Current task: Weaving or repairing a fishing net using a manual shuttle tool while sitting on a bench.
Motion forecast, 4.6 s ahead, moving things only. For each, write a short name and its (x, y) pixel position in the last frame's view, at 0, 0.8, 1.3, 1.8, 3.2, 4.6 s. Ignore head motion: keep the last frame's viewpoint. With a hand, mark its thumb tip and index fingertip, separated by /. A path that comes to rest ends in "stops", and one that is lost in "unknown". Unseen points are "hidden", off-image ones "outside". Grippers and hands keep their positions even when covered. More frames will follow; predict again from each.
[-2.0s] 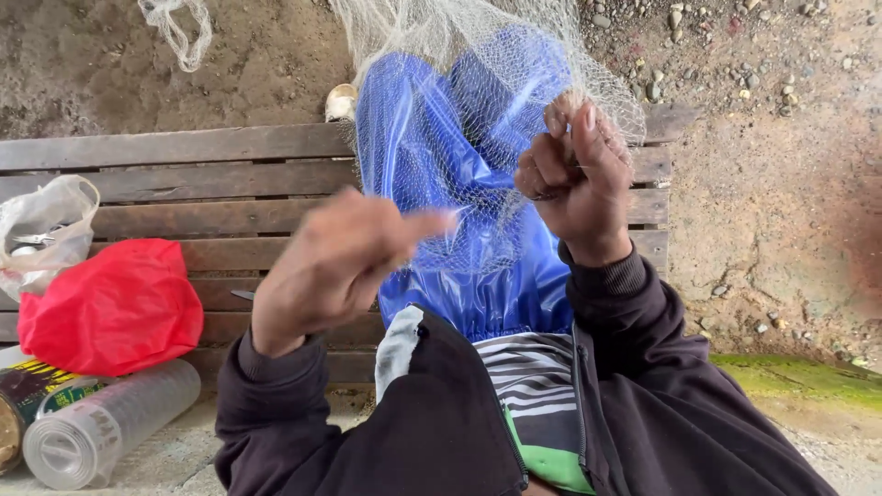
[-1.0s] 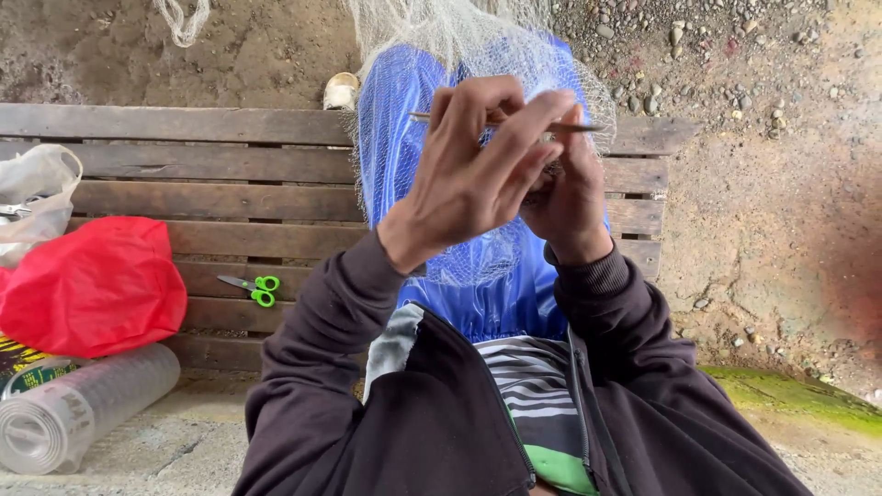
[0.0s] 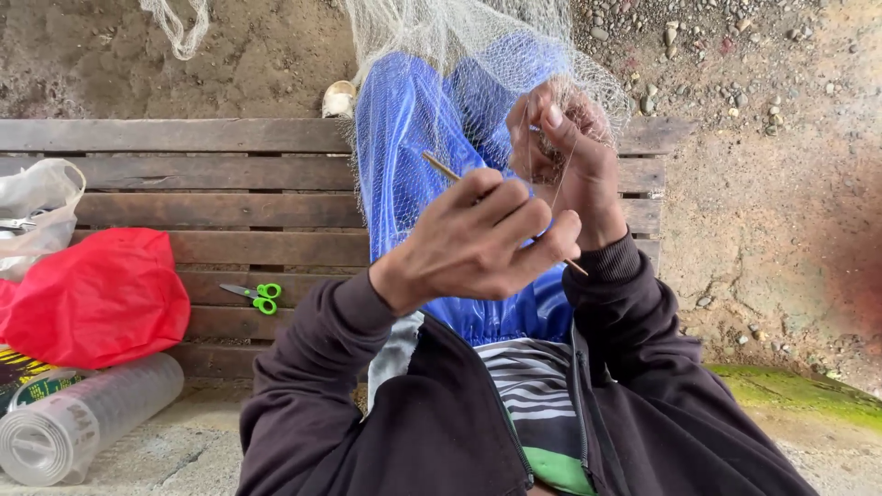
white mesh fishing net: (496, 83) (486, 99) (488, 99) (492, 101) (486, 120) (500, 112)
thin wooden netting shuttle: (504, 214) (453, 310) (416, 380) (500, 371) (570, 314) (559, 312)
left hand: (577, 239)/(568, 220) (490, 287)/(504, 249) (405, 442)/(502, 429) (551, 398)/(575, 397) (599, 323)/(636, 304) (591, 322)/(637, 303)
right hand: (543, 114)/(543, 120) (562, 112)/(559, 114) (587, 71)/(580, 96) (610, 107)/(588, 102) (540, 155)/(524, 145) (560, 141)/(544, 139)

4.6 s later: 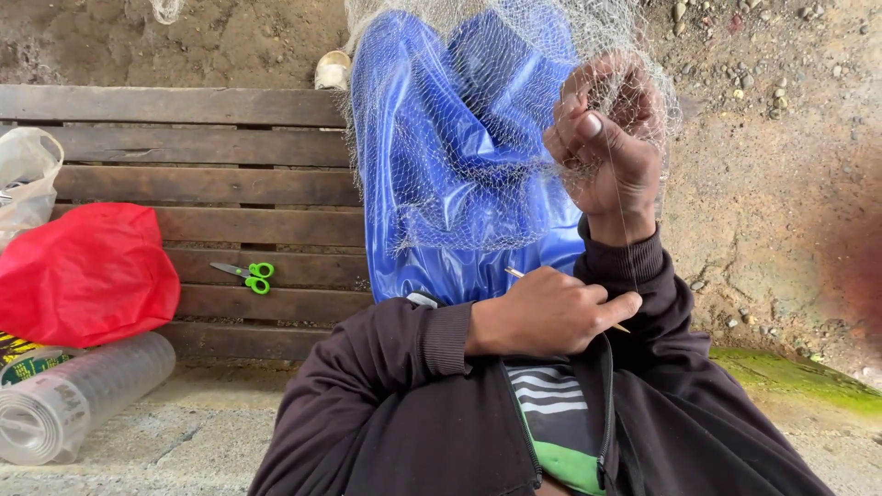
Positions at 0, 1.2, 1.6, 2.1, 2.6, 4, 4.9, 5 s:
white mesh fishing net: (517, 90) (495, 95) (500, 93) (501, 94) (501, 96) (499, 101) (520, 88) (513, 87)
thin wooden netting shuttle: (568, 300) (579, 315) (559, 315) (559, 315) (559, 314) (549, 309) (418, 167) (426, 168)
left hand: (600, 312)/(649, 294) (617, 326)/(644, 309) (598, 328)/(616, 309) (612, 336)/(601, 317) (597, 327)/(617, 309) (590, 328)/(602, 311) (478, 185)/(475, 153) (489, 169)/(479, 165)
right hand: (581, 122)/(562, 119) (559, 137)/(561, 160) (579, 124)/(579, 155) (576, 128)/(569, 93) (572, 141)/(554, 138) (566, 164)/(539, 178) (648, 145)/(541, 167) (645, 150)/(540, 167)

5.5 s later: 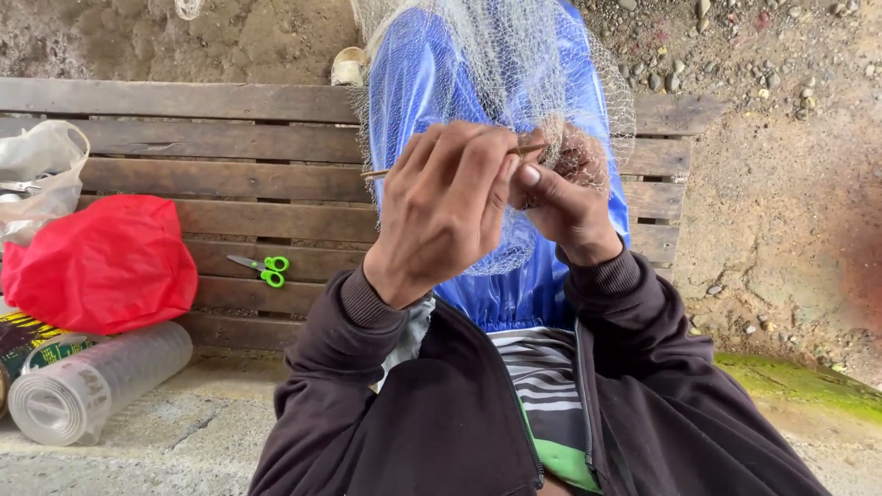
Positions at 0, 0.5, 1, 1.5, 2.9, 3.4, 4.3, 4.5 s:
white mesh fishing net: (510, 80) (496, 83) (487, 80) (495, 74) (502, 72) (506, 70) (490, 80) (486, 80)
thin wooden netting shuttle: (458, 161) (552, 277) (376, 145) (433, 126) (423, 134) (434, 133) (522, 251) (521, 273)
left hand: (513, 162)/(507, 143) (589, 357)/(593, 364) (419, 137)/(440, 119) (474, 130)/(485, 125) (463, 132)/(472, 122) (475, 134)/(484, 125) (567, 271)/(574, 248) (565, 308)/(576, 279)
right hand: (528, 167)/(516, 164) (517, 141)/(507, 137) (536, 147)/(528, 136) (551, 144)/(546, 138) (548, 161)/(540, 151) (552, 161)/(541, 150) (505, 163)/(491, 145) (493, 165)/(480, 141)

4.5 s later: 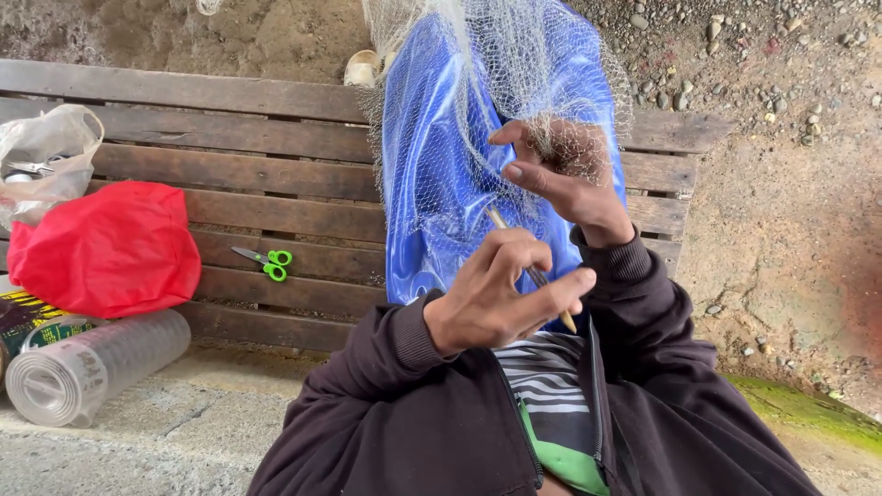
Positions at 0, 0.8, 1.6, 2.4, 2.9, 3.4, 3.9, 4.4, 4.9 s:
white mesh fishing net: (507, 83) (525, 95) (506, 102) (511, 112) (537, 91) (531, 99) (527, 100) (520, 93) (511, 97)
thin wooden netting shuttle: (533, 271) (543, 312) (583, 355) (617, 377) (379, 372) (488, 276) (529, 300) (571, 357) (652, 386)
left hand: (576, 307)/(588, 280) (587, 355)/(596, 327) (609, 392)/(625, 361) (648, 438)/(680, 417) (371, 424)/(425, 411) (531, 276)/(551, 239) (579, 308)/(614, 288) (622, 384)/(660, 393) (710, 434)/(762, 450)
right hand: (509, 165)/(496, 143) (550, 198)/(553, 187) (538, 230)/(552, 215) (619, 193)/(600, 184) (605, 167)/(596, 157) (585, 140)/(593, 123) (580, 144)/(577, 134) (588, 130)/(584, 117) (581, 131)/(576, 125)

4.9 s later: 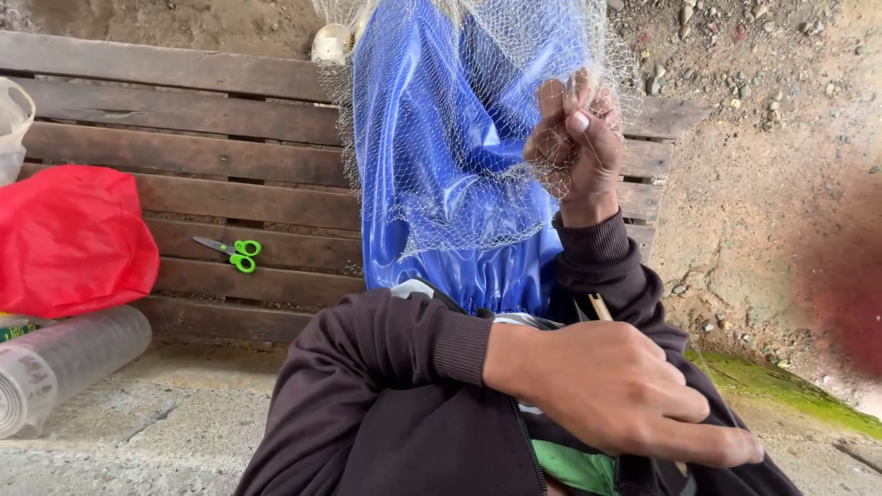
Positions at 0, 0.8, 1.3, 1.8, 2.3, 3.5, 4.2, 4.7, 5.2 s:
white mesh fishing net: (496, 83) (522, 90) (508, 89) (493, 93) (490, 97) (540, 78) (531, 64) (525, 80) (514, 82)
thin wooden netting shuttle: (639, 383) (636, 372) (639, 368) (655, 371) (657, 370) (472, 140) (507, 127) (429, 265) (537, 330)
left hand: (695, 429)/(746, 445) (680, 405)/(731, 416) (685, 400)/(733, 410) (701, 408)/(755, 417) (702, 402)/(746, 412) (540, 148)/(536, 144) (575, 143)/(580, 135) (490, 264)/(457, 191) (575, 345)/(596, 345)
right hand: (568, 121)/(563, 115) (619, 115)/(629, 112) (543, 156)/(545, 145) (560, 156)/(553, 152) (555, 154)/(549, 172) (574, 132)/(571, 133) (550, 158)/(529, 135) (566, 102)/(572, 101) (552, 117)/(553, 123)

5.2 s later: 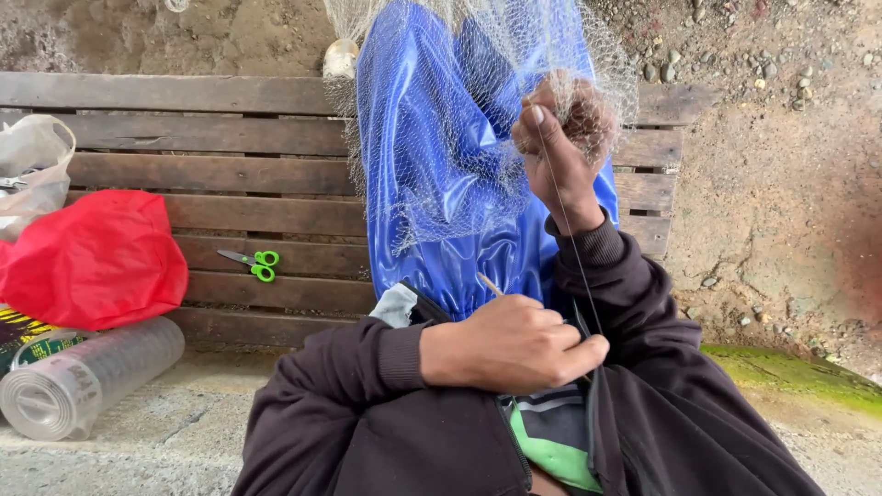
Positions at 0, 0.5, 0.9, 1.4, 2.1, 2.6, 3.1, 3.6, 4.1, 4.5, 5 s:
white mesh fishing net: (493, 80) (492, 86) (491, 90) (491, 97) (501, 100) (497, 83) (525, 62) (528, 70) (495, 74) (474, 90) (489, 96)
thin wooden netting shuttle: (532, 324) (539, 317) (553, 322) (552, 320) (553, 320) (460, 290) (459, 224) (458, 150) (476, 305) (589, 329) (589, 337)
left hand: (571, 338)/(592, 337) (568, 330)/(585, 326) (581, 335)/(581, 339) (581, 346)/(590, 333) (582, 346)/(581, 339) (524, 282)/(534, 256) (529, 113)/(513, 128) (512, 142)/(502, 142) (543, 315)/(565, 295) (646, 354)/(664, 342) (627, 358)/(629, 351)
right hand: (533, 111)/(537, 117) (533, 124)/(533, 138) (536, 129)/(528, 129) (529, 156)/(534, 174) (536, 184)/(531, 189) (559, 128)/(545, 129) (527, 131)/(501, 109) (517, 131)/(505, 151) (536, 106)/(530, 91) (537, 110)/(540, 105) (568, 148)/(573, 135)

